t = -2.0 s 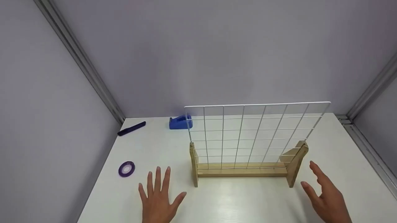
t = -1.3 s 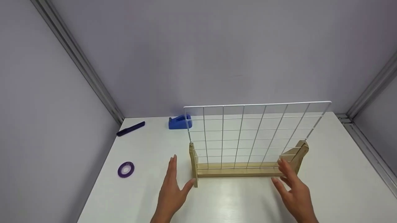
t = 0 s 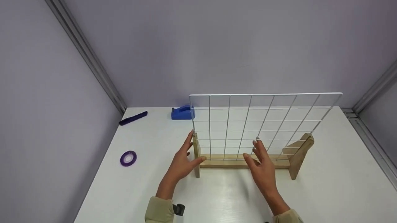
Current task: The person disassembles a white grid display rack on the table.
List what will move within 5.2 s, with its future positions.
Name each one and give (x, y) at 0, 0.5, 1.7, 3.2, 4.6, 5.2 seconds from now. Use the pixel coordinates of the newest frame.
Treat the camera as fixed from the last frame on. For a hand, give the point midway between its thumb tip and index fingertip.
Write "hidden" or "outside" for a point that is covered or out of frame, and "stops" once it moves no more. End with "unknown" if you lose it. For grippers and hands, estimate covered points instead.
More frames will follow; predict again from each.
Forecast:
white wire grid panel: (254, 131) (253, 132) (253, 131) (254, 123) (256, 112) (257, 105)
right hand: (251, 145) (245, 141) (245, 138) (245, 131) (249, 121) (252, 115)

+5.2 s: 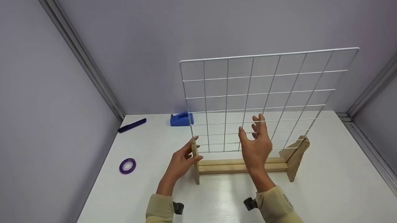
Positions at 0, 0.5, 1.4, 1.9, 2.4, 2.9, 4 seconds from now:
white wire grid panel: (255, 110) (257, 103) (258, 94) (258, 91) (262, 89) (261, 88) (264, 94)
right hand: (250, 120) (251, 116) (251, 111) (251, 108) (253, 107) (255, 106) (268, 105)

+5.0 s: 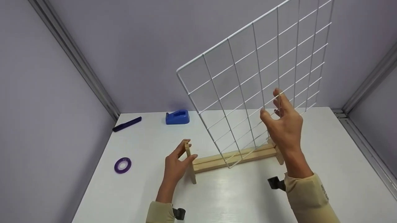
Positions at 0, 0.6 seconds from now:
white wire grid panel: (261, 90) (261, 99)
right hand: (269, 99) (271, 107)

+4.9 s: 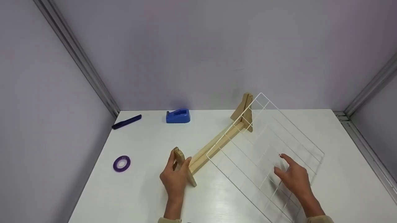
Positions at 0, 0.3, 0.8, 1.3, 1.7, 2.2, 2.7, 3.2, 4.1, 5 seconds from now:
white wire grid panel: (270, 160) (269, 163) (269, 165) (268, 167) (268, 170) (269, 171) stops
right hand: (277, 159) (276, 162) (276, 165) (276, 169) (275, 172) (275, 173) (274, 174) stops

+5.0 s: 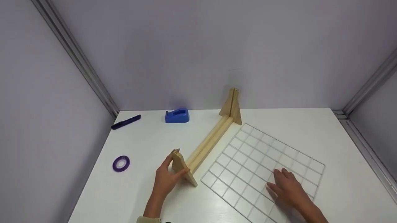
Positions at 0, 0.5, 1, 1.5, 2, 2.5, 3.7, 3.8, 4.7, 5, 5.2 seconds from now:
white wire grid panel: (264, 172) (263, 172) (263, 172) (263, 172) (263, 171) (264, 169) (267, 168) (266, 168) (268, 166) stops
wooden rack base: (211, 142) (210, 142) (210, 142) (211, 143) (210, 144) (209, 145) (207, 146) (207, 146) (207, 147) (203, 146) (204, 146)
left hand: (184, 157) (185, 158) (186, 160) (187, 161) (186, 163) (185, 166) (191, 169) (191, 170) (192, 173) (194, 176) (195, 175)
right hand: (270, 175) (256, 176) (250, 185) (251, 186) (253, 185) (257, 185) (263, 179) (263, 181) (266, 180) (267, 179) (269, 178)

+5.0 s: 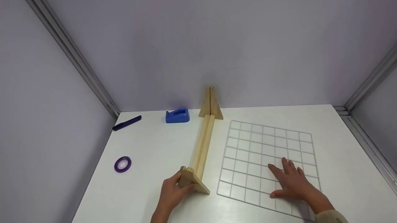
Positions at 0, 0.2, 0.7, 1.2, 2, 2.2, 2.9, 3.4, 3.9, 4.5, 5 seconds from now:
white wire grid panel: (269, 163) (269, 162) (270, 162) (270, 162) (272, 159) (273, 158) (274, 155) stops
left hand: (194, 175) (195, 175) (198, 177) (198, 179) (200, 180) (202, 181) (206, 184) (207, 185) stops
right hand: (269, 177) (270, 176) (271, 175) (262, 173) (261, 174) (261, 174) (264, 172) unknown

